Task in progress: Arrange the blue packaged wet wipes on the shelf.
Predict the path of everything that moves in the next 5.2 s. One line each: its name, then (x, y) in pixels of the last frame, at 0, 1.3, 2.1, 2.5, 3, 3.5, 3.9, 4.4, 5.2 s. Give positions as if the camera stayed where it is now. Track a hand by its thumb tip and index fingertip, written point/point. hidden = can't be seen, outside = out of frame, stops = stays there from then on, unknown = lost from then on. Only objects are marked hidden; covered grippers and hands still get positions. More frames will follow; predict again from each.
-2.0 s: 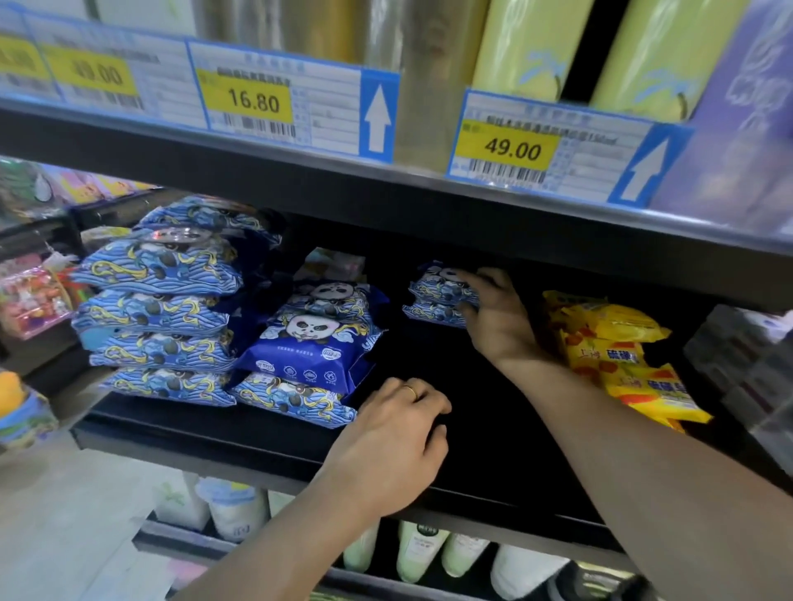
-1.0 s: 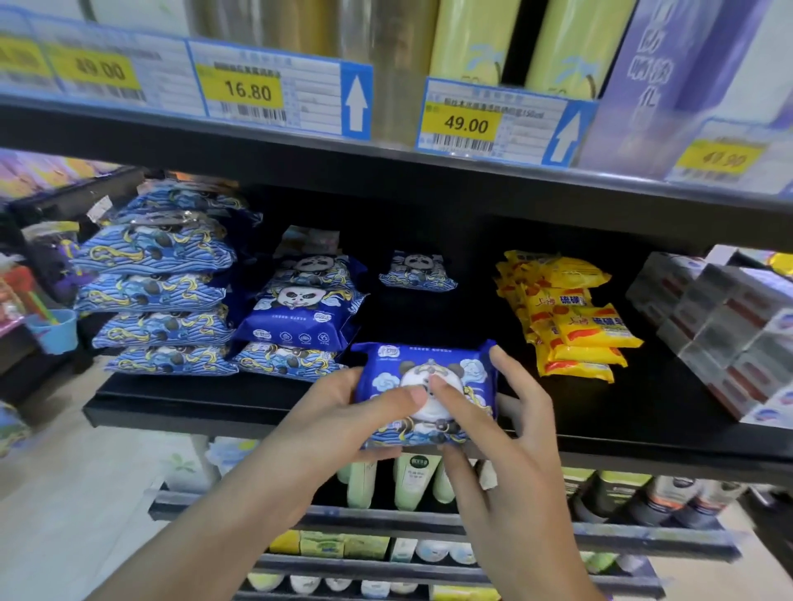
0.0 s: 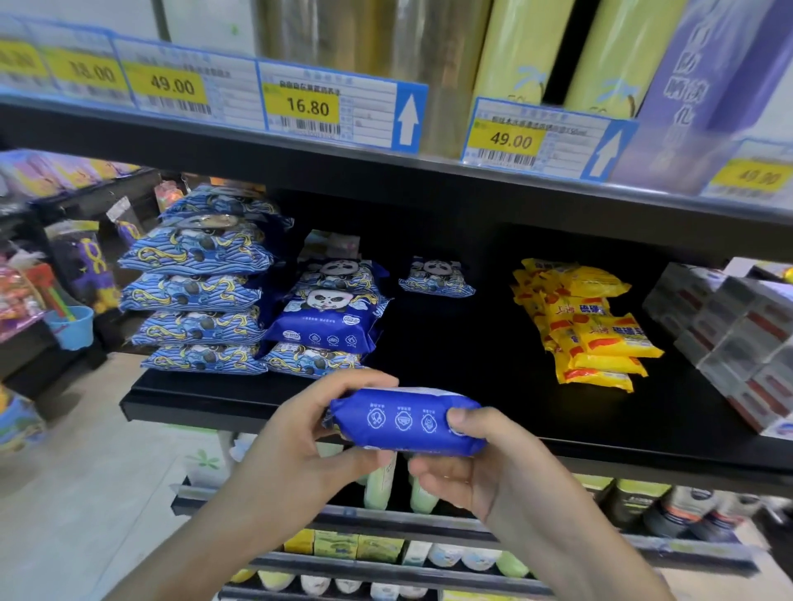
blue panda wet wipes pack: (406, 420) (402, 394) (415, 411) (403, 423) (417, 376) (430, 348) (430, 358) stops
blue panda wet wipes pack: (436, 276) (436, 276) (436, 276) (436, 276) (436, 276) (436, 276) (437, 275) (421, 279) (457, 351)
left hand: (387, 455)/(391, 379) (394, 437)/(385, 378) (331, 410)/(351, 395) (389, 444)/(387, 426) (370, 377)/(376, 383) (374, 423)/(386, 403) (375, 418)/(384, 404) (373, 417)/(380, 402) (376, 387)/(389, 390)
right hand: (443, 426)/(417, 411) (444, 383)/(399, 402) (450, 449)/(445, 382) (414, 492)/(433, 385) (429, 442)/(416, 345) (435, 395)/(428, 329) (440, 300)/(449, 273) (425, 303)/(429, 266) (453, 399)/(468, 321)

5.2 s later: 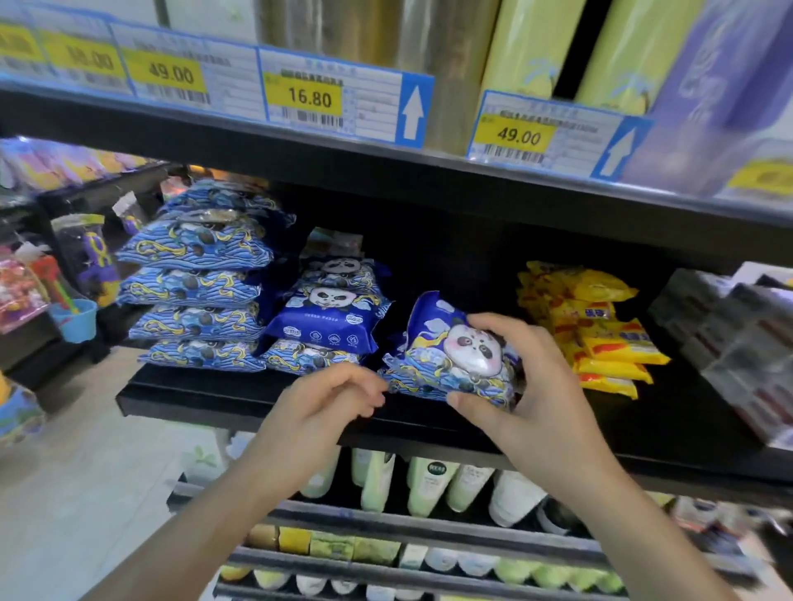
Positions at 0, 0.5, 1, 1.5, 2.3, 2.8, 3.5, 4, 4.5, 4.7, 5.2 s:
blue panda wet wipes pack: (458, 353) (415, 422) (410, 421) (400, 428) (393, 434) (400, 422) (428, 438) (477, 320) (435, 288) (432, 280) (432, 275)
left hand: (375, 388)/(388, 391) (427, 402)/(424, 394) (404, 423)/(401, 385) (393, 452)/(388, 380) (382, 434)/(385, 431) (388, 450)/(391, 394) (399, 467)/(412, 394) (415, 438)/(446, 383) (405, 421)/(438, 384) (419, 395)/(440, 387) (425, 387)/(449, 371)
right hand: (453, 402)/(471, 322) (412, 477)/(434, 358) (484, 387)/(477, 356) (424, 416)/(405, 418) (406, 498)/(429, 381) (475, 413)/(438, 393) (453, 469)/(457, 408) (480, 346)/(495, 294) (440, 306)/(447, 269) (437, 293)/(440, 264) (443, 286)/(442, 256)

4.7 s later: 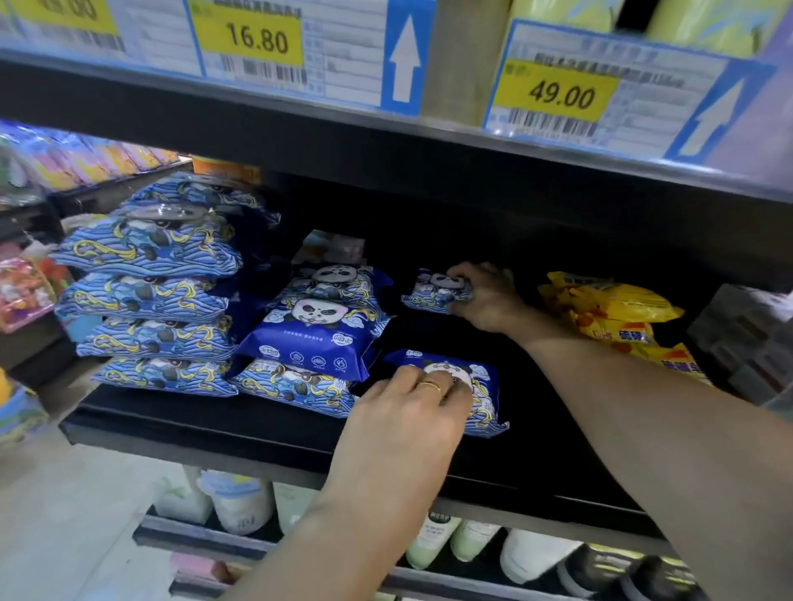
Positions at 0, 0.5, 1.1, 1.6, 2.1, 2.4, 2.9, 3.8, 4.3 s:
blue panda wet wipes pack: (452, 389) (452, 389) (440, 372) (459, 277) (450, 260) (448, 261) (441, 257) (448, 255) (451, 255)
blue panda wet wipes pack: (316, 333) (316, 333) (343, 338) (403, 347) (440, 327) (441, 311) (433, 307) (418, 322) (418, 322)
blue panda wet wipes pack: (295, 387) (295, 387) (295, 387) (295, 387) (295, 387) (295, 387) (295, 387) (421, 397) (464, 362)
blue panda wet wipes pack: (332, 284) (332, 284) (332, 284) (332, 284) (332, 284) (332, 284) (332, 284) (427, 284) (445, 290)
left hand: (417, 437)/(444, 422) (426, 423)/(456, 403) (321, 392)/(341, 317) (395, 364)/(422, 325) (473, 347)/(475, 303) (477, 325)/(475, 291) (447, 367)/(458, 316) (406, 424)/(425, 401) (436, 389)/(451, 364)
right hand: (446, 305)/(450, 273) (452, 298)/(451, 264) (437, 403)/(427, 337) (460, 300)/(463, 258) (454, 275)/(461, 262) (452, 271)/(458, 259) (429, 251)/(432, 242) (429, 305)/(427, 263) (454, 305)/(447, 272)

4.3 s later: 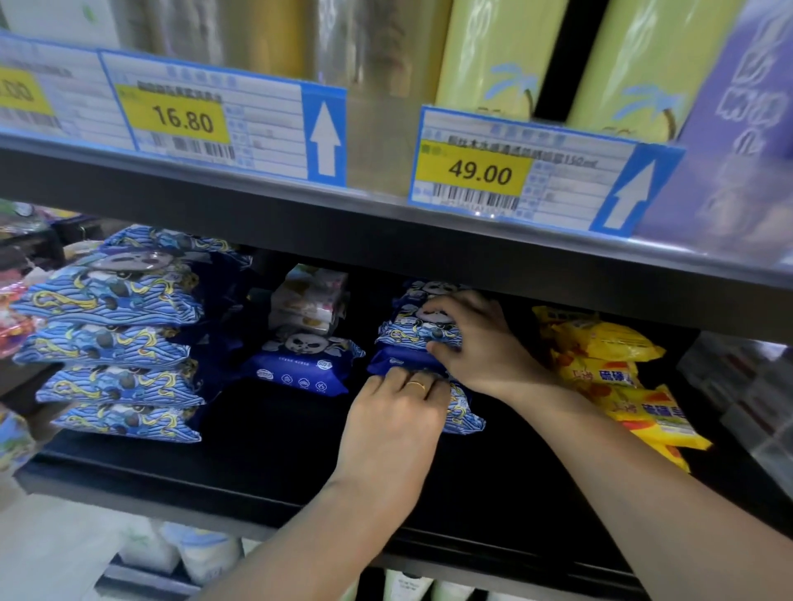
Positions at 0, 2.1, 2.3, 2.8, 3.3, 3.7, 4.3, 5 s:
blue panda wet wipes pack: (421, 328) (387, 335) stops
blue panda wet wipes pack: (304, 361) (439, 341) (434, 366) (429, 360) (422, 362) stops
blue panda wet wipes pack: (114, 289) (400, 441) (417, 448) (427, 458) (428, 479) stops
blue panda wet wipes pack: (102, 343) (102, 343) (102, 343) (102, 343) (102, 343) (138, 326) (374, 426) (436, 440)
blue panda wet wipes pack: (174, 242) (174, 242) (174, 242) (174, 242) (174, 242) (159, 242) (401, 274) (430, 280)
left hand: (409, 433)/(427, 405) (390, 486)/(416, 458) (404, 491)/(424, 461) (397, 537)/(414, 455) (96, 366)/(101, 295) (106, 370)/(133, 304) (337, 455)/(382, 412) (425, 497)/(451, 431)
right hand: (431, 343)/(425, 310) (428, 367)/(421, 318) (428, 391)/(417, 344) (409, 386)/(408, 333) (186, 260)/(245, 235) (167, 254)/(206, 257) (417, 278)/(426, 273) (442, 282)/(451, 264)

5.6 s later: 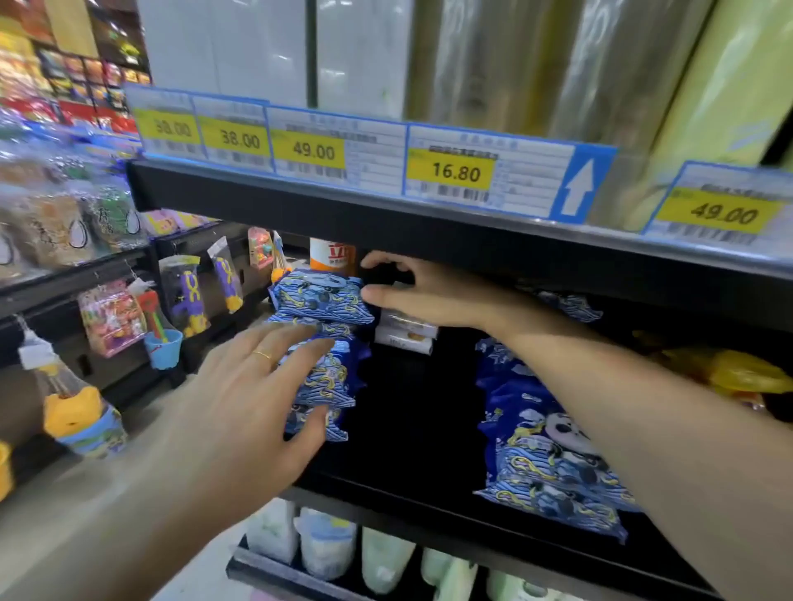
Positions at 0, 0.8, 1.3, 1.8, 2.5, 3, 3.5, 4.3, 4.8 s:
blue panda wet wipes pack: (316, 369) (459, 374) (549, 377) (598, 372) (592, 369) stops
blue panda wet wipes pack: (320, 424) (320, 424) (320, 424) (320, 424) (320, 424) (294, 391) (306, 383) (532, 291) (549, 292)
blue panda wet wipes pack: (322, 296) (398, 276) (553, 320) (552, 320) (557, 319) stops
blue panda wet wipes pack: (316, 328) (316, 328) (316, 328) (316, 328) (316, 328) (302, 322) (372, 317) (572, 426) (570, 433)
right hand: (370, 291)/(368, 268) (404, 291)/(421, 275) (564, 341)/(566, 310) (570, 321)/(552, 323) (413, 300)/(404, 288) (311, 339)/(321, 316) (381, 338)/(372, 294) (599, 461)/(586, 401) (593, 467)/(589, 390)

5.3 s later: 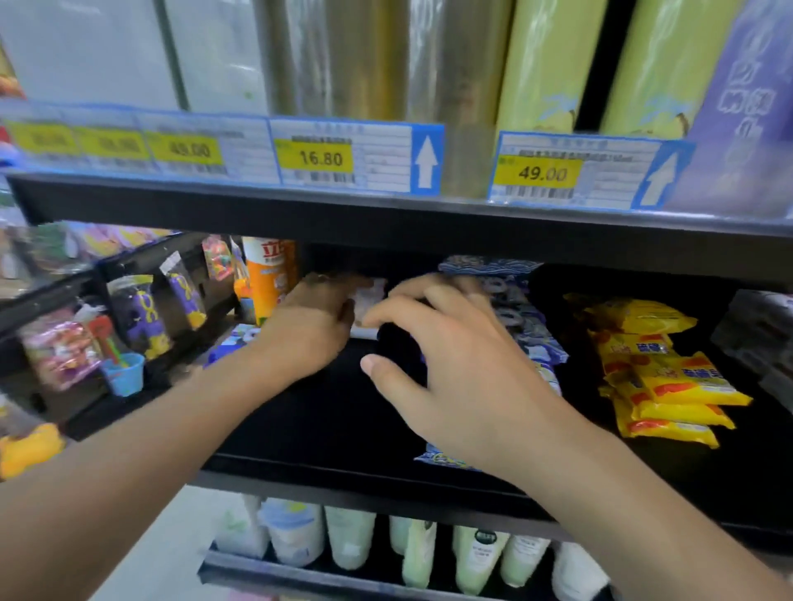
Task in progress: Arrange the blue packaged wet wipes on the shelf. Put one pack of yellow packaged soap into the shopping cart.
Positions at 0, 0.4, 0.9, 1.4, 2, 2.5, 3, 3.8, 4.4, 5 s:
blue panda wet wipes pack: (233, 343) (234, 351) (244, 347) (421, 288) (480, 290) (493, 299) stops
yellow soap pack: (691, 379) (691, 379) (691, 379) (691, 379) (691, 379) (691, 379) (691, 379) (685, 380) (720, 454) (725, 456)
left hand: (347, 305)/(366, 280) (256, 433)/(272, 415) (243, 439)/(266, 426) (309, 439)/(318, 410) (320, 431)/(335, 415) (359, 456)/(380, 435) (749, 554)/(782, 535) (645, 460)/(650, 451) (706, 438)/(684, 425) (646, 426)/(660, 394)
right hand: (368, 358)/(365, 322) (248, 364)/(252, 327) (255, 363)/(250, 324) (428, 302)/(431, 255) (487, 298)/(497, 262) (645, 341)/(628, 340) (759, 487)/(753, 484) (688, 383)/(701, 350) (737, 476)/(761, 414) (774, 457)/(725, 441)

